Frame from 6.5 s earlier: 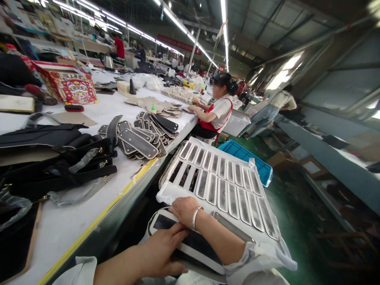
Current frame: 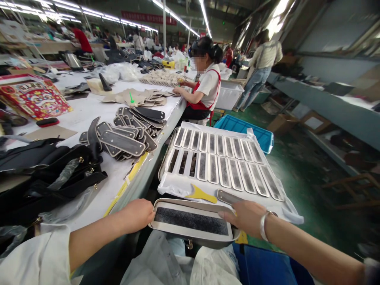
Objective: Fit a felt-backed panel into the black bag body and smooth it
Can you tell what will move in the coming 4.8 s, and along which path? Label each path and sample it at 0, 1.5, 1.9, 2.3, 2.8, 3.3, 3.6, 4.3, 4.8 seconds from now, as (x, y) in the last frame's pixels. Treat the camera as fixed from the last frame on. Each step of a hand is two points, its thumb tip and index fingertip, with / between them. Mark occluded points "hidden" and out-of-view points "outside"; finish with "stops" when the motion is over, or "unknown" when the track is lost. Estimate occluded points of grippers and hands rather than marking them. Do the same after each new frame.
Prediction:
left hand: (155, 215)/(146, 218) (162, 214)/(152, 227) unknown
right hand: (223, 209)/(236, 214) (185, 237)/(182, 220) (239, 229)/(243, 241) (232, 228)/(234, 240) stops

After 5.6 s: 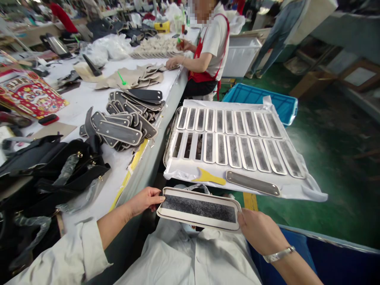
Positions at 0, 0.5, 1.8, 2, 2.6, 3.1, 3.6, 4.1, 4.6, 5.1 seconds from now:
black bag body with cream-edged felt panel: (199, 209) (200, 212) (189, 211) (189, 211) (188, 211) (189, 211) (189, 211) (188, 210) (188, 209) (196, 209)
right hand: (242, 214)/(244, 224) (240, 216)/(243, 226) (244, 220)/(246, 233) (243, 219)/(247, 232) (242, 218)/(244, 228) (241, 217)/(244, 228) (242, 216)/(246, 229) (244, 218)/(244, 223) (230, 211)/(241, 219) (230, 214)/(242, 223)

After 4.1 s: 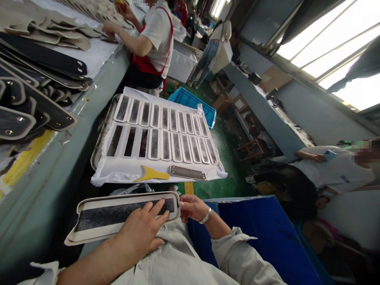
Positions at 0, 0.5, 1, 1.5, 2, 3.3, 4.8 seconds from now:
black bag body with cream-edged felt panel: (123, 216) (124, 214) (135, 211) (133, 213) (132, 214) (142, 225) (141, 224)
left hand: (161, 240)/(168, 214) (162, 236)/(169, 211) (57, 210)/(60, 213) (85, 218)/(77, 220) (92, 209)/(97, 195) (165, 217)/(172, 206) (142, 214)/(154, 211)
right hand: (180, 204)/(180, 208) (169, 201)/(178, 205) (169, 204)/(179, 209) (169, 207)/(181, 214) (173, 203)/(180, 207) (180, 213)/(178, 213) (163, 209)/(157, 204)

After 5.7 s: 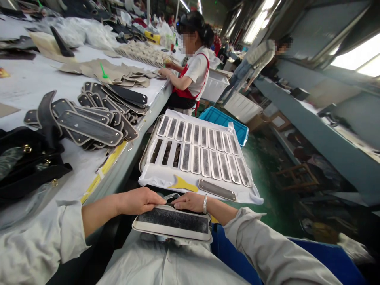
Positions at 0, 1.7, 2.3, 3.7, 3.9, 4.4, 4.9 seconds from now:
black bag body with cream-edged felt panel: (172, 220) (171, 209) (174, 213) (172, 214) (172, 214) (175, 214) (173, 212)
left hand: (154, 206)/(170, 207) (149, 207)/(153, 202) (196, 235)/(200, 226) (198, 218)/(194, 220) (198, 218)/(194, 218) (186, 224)/(185, 222) (183, 217)/(180, 223)
right hand: (175, 207)/(169, 205) (191, 199)/(185, 197) (211, 228)/(207, 225) (205, 220)/(212, 218) (207, 223)/(214, 223) (201, 241)/(197, 223) (196, 241)/(189, 222)

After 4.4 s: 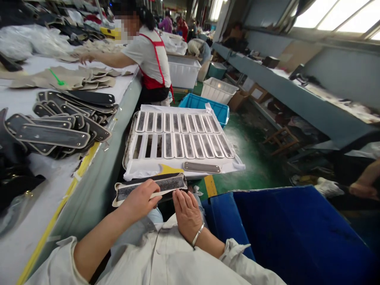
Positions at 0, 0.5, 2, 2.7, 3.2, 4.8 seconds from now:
black bag body with cream-edged felt panel: (150, 190) (149, 189) (147, 187) (142, 187) (145, 188) (146, 187)
left hand: (161, 195)/(160, 194) (159, 191)/(158, 197) (122, 196)/(120, 202) (106, 201)/(106, 203) (109, 202)/(109, 205) (132, 208)/(140, 180)
right hand: (179, 206)/(173, 193) (174, 207)/(166, 194) (148, 207)/(139, 196) (128, 210)/(119, 199) (143, 208)/(132, 199) (141, 215)/(138, 185)

